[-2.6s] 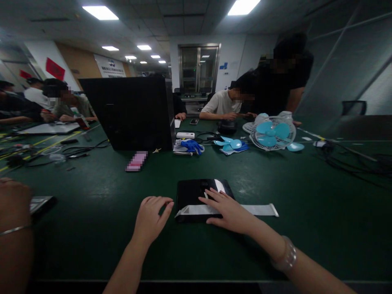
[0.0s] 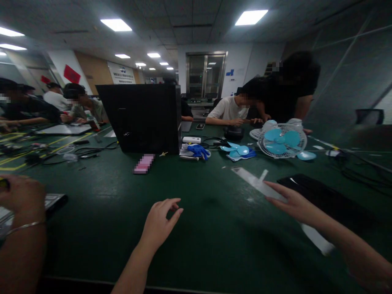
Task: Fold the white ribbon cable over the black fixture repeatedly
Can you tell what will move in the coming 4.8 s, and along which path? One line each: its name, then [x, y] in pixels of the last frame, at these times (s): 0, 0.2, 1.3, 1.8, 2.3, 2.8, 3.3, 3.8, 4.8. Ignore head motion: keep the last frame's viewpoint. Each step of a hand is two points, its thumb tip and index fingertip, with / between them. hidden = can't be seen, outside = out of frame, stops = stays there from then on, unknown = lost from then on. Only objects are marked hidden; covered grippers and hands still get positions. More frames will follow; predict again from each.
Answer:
white ribbon cable: [269, 190] [227, 221] [225, 250] [220, 260] [220, 251] [223, 219] [221, 204] stops
glossy black fixture: [322, 201] [322, 201] hidden [220, 193] [211, 195] stops
left hand: [180, 210]/[179, 201] [186, 223]/[178, 190] [190, 230]/[190, 229] [192, 230]/[189, 231] [190, 223]/[188, 226] [188, 212]/[192, 209] [187, 201]/[188, 200] [187, 199]/[182, 184] [172, 198]/[169, 187]
right hand: [269, 196]/[263, 182] [235, 229]/[222, 211] unknown

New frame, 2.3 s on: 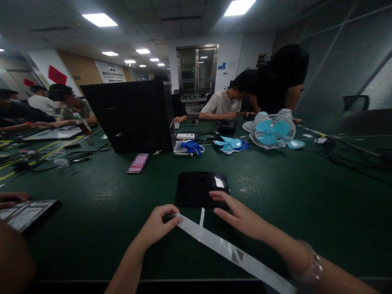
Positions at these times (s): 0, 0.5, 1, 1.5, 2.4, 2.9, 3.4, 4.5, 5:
white ribbon cable: [212, 241] [214, 211] [214, 197] [212, 197] [211, 197] [218, 197] [270, 193] hidden [307, 193]
glossy black fixture: [203, 189] [203, 189] [203, 189] [203, 189] [200, 187] [207, 188] [265, 183] [295, 185] [295, 185]
left hand: [182, 217]/[181, 220] [181, 207]/[186, 203] [180, 197]/[181, 195] [180, 195]/[174, 180] [165, 194]/[162, 184] [164, 196]/[163, 186] stops
right hand: [215, 210]/[209, 193] [229, 222]/[209, 207] [221, 199]/[207, 192] [220, 200]/[205, 192] [203, 208]/[197, 179] [208, 207]/[205, 180] [258, 194]/[261, 175] unknown

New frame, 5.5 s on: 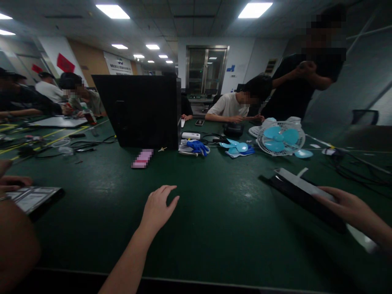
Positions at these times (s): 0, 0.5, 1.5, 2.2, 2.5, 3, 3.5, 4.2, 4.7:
white ribbon cable: [309, 188] [223, 223] [224, 232] [218, 218] [228, 210] [227, 204] [228, 206] [228, 206] [233, 205]
glossy black fixture: [305, 196] [305, 196] [251, 190] [216, 196] [216, 196] [216, 196] [216, 196] [216, 195] [222, 193]
left hand: [177, 197]/[176, 187] [188, 210]/[192, 200] [185, 207]/[193, 204] [184, 204]/[188, 204] [188, 204]/[188, 206] [189, 205]/[185, 210] [189, 202]/[184, 201] [181, 192]/[179, 190] [178, 194]/[177, 191]
right hand: [315, 192]/[315, 191] [239, 231]/[229, 225] [245, 208]/[245, 195] [226, 233]/[217, 204] [242, 222]/[225, 206] [237, 211]/[221, 202] [227, 217]/[217, 203] [218, 220]/[212, 189] [223, 212]/[219, 186]

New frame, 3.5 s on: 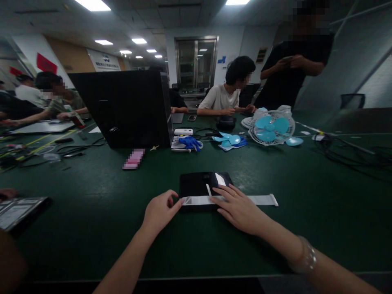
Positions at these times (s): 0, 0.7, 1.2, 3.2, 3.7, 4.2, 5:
white ribbon cable: [220, 200] [220, 200] [226, 198] hidden hidden [280, 175] [198, 212]
glossy black fixture: [208, 190] [206, 190] [213, 188] [312, 184] stops
left hand: [181, 199]/[177, 199] [172, 191]/[171, 189] [169, 192]/[168, 189] [169, 194]/[169, 189] [168, 194]/[169, 189] [171, 194]/[170, 190] [184, 215]/[187, 216]
right hand: [220, 210]/[210, 198] [210, 214]/[204, 184] [215, 206]/[212, 180] unknown

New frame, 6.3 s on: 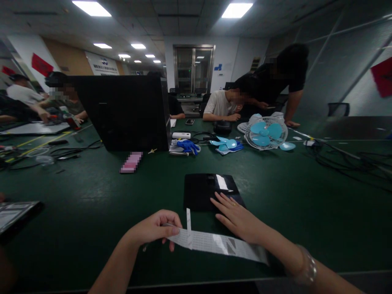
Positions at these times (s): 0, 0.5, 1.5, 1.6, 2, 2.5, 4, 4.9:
white ribbon cable: [201, 241] [200, 224] [216, 204] [216, 204] [216, 203] [215, 203] [294, 194] [309, 198]
glossy black fixture: [212, 193] [205, 196] [205, 196] [205, 196] [205, 196] [204, 195] [294, 186] [310, 188]
left hand: [181, 232]/[179, 234] [183, 218]/[182, 223] [177, 207]/[179, 203] [178, 208]/[179, 204] [181, 209]/[180, 202] [177, 204]/[175, 198] [170, 198]/[169, 194] [169, 197]/[168, 194]
right hand: [217, 216]/[211, 199] [221, 227]/[209, 204] [240, 210]/[221, 202] [240, 210]/[221, 202] [217, 219]/[204, 204] [213, 220]/[203, 200] [279, 184]/[292, 181] [310, 200]/[312, 191]

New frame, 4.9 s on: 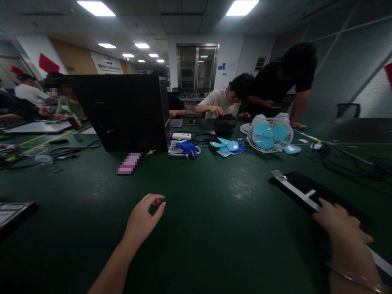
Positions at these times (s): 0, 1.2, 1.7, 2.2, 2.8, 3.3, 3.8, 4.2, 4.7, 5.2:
white ribbon cable: [315, 206] hidden [242, 190] [213, 218] [212, 218] [211, 221] [214, 237] [212, 240] [211, 237] [209, 242]
glossy black fixture: [315, 198] [315, 198] [315, 198] [315, 198] [315, 198] [315, 198] [301, 195] [240, 184] [203, 199] [200, 201]
left hand: [164, 203]/[164, 199] [162, 203]/[163, 199] [171, 213]/[168, 189] [181, 249]/[185, 226] [181, 237]/[184, 222] [172, 212]/[176, 214] [173, 215]/[176, 220] [173, 216]/[174, 222] [173, 212]/[174, 220] [174, 211]/[176, 217]

